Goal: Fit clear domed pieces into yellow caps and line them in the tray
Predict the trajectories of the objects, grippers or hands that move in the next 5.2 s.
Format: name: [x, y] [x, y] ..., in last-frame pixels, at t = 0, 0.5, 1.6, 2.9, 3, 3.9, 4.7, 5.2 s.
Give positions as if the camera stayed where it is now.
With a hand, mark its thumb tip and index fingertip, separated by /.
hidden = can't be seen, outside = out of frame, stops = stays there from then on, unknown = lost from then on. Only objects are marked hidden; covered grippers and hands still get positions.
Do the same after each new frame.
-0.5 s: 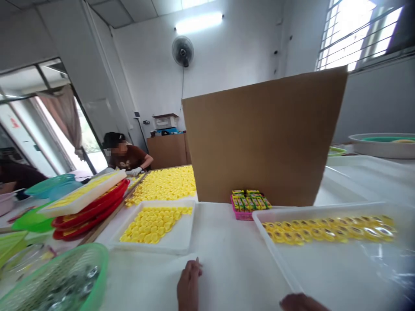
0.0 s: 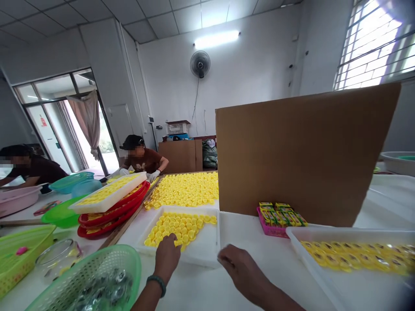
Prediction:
handful of yellow caps: [187, 237] [186, 238] [197, 246] [196, 237] [197, 235] [216, 308] hidden hidden
handful of yellow caps: hidden hidden hidden hidden hidden [203, 219] [196, 223] [197, 229]
left hand: [176, 246]/[176, 241] [180, 252]/[176, 236] [198, 254]/[193, 239] [196, 252]/[195, 229] [197, 250]/[196, 226] [209, 300]/[205, 261] [190, 240]/[186, 232] [197, 238]/[194, 227]
right hand: [223, 256]/[221, 266] [195, 245]/[193, 225] [203, 258]/[198, 242] [200, 241]/[196, 231] [202, 238]/[198, 228] [231, 296]/[222, 281] [206, 230]/[204, 221] [200, 240]/[197, 224]

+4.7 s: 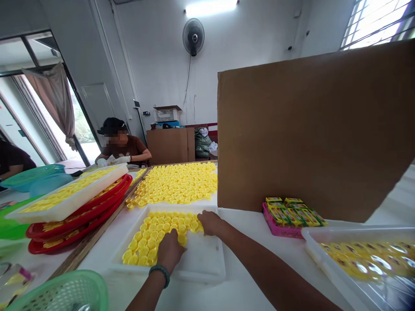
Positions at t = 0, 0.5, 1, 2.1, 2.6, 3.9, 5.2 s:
handful of yellow caps: [191, 227] [192, 235] [190, 232] hidden hidden hidden hidden
handful of yellow caps: hidden hidden hidden [184, 224] [181, 225] [189, 242] outside
left hand: [182, 249]/[177, 239] [191, 246]/[187, 232] [190, 241]/[189, 228] [182, 246]/[174, 231] [177, 236]/[172, 224] [187, 248]/[184, 236] outside
right hand: [202, 234]/[200, 222] [196, 249]/[191, 227] [197, 236]/[192, 229] [199, 234]/[198, 219] [190, 237]/[187, 215] [199, 260]/[188, 235] outside

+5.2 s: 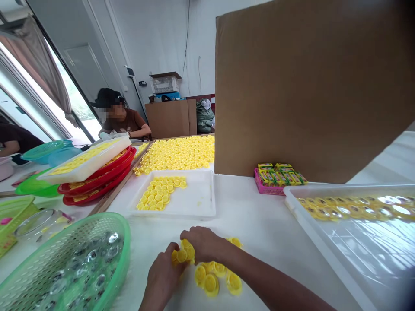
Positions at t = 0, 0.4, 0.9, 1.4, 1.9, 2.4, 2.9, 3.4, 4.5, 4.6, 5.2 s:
handful of yellow caps: [184, 253] [189, 267] [193, 283] hidden hidden hidden hidden hidden hidden hidden hidden
yellow cap: hidden hidden [238, 294] [238, 309] stops
left hand: [182, 260]/[180, 254] [190, 276]/[186, 253] outside outside outside outside outside outside outside outside outside
right hand: [197, 265]/[182, 241] [203, 278]/[189, 254] outside/[236, 309] outside outside outside outside outside outside outside outside

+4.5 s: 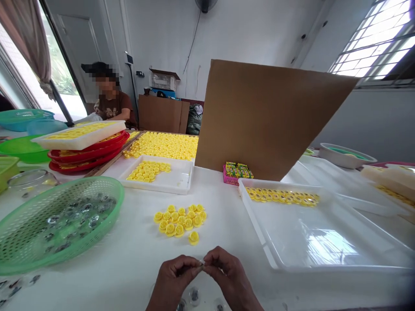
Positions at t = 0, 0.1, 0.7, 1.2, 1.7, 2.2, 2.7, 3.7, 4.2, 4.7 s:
yellow cap: [194, 238] [194, 238] [194, 238] [194, 238] [194, 239] [198, 246] [199, 247] [200, 254] stops
clear domed piece: [202, 264] [204, 264] [202, 268] [200, 263] [205, 252] [203, 245] [200, 245] [202, 251] stops
left hand: [201, 267]/[201, 268] [202, 266]/[202, 265] [202, 260]/[203, 267] [202, 255]/[196, 262] [200, 245]/[199, 238] [200, 249]/[199, 245] [200, 249]/[198, 236] [203, 249]/[199, 243] [202, 244]/[198, 243] [201, 246]/[199, 245]
right hand: [204, 265]/[206, 266] [205, 262]/[209, 264] [205, 263]/[206, 269] [199, 274]/[199, 257] [206, 255]/[204, 240] [207, 250]/[198, 237] [205, 247]/[197, 252] [201, 255]/[197, 252] [204, 257]/[201, 253] [206, 252]/[199, 247]

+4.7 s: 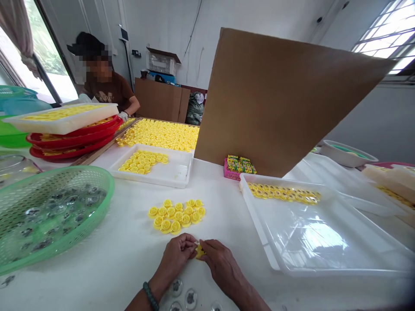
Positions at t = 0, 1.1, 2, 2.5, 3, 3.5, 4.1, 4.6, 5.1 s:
yellow cap: [199, 251] [200, 249] [215, 231] stops
clear domed piece: [200, 250] [201, 248] [216, 230] stops
clear domed piece: [215, 308] [215, 308] [216, 294] [217, 286] [215, 267] [204, 249] [206, 244] [203, 245] [216, 252]
left hand: [199, 246]/[197, 244] [196, 252]/[197, 244] [191, 242]/[196, 234] [196, 250]/[200, 239] [198, 248]/[202, 241] [202, 248]/[200, 247] [192, 238]/[194, 239] [192, 241]/[197, 241] [201, 252]/[204, 243]
right hand: [204, 253]/[197, 246] [207, 253]/[200, 251] [206, 277]/[200, 263] [223, 282]/[215, 275] [216, 261]/[214, 270] [208, 245]/[205, 250] [205, 249]/[201, 237] [203, 248]/[198, 241] [215, 256]/[212, 246]

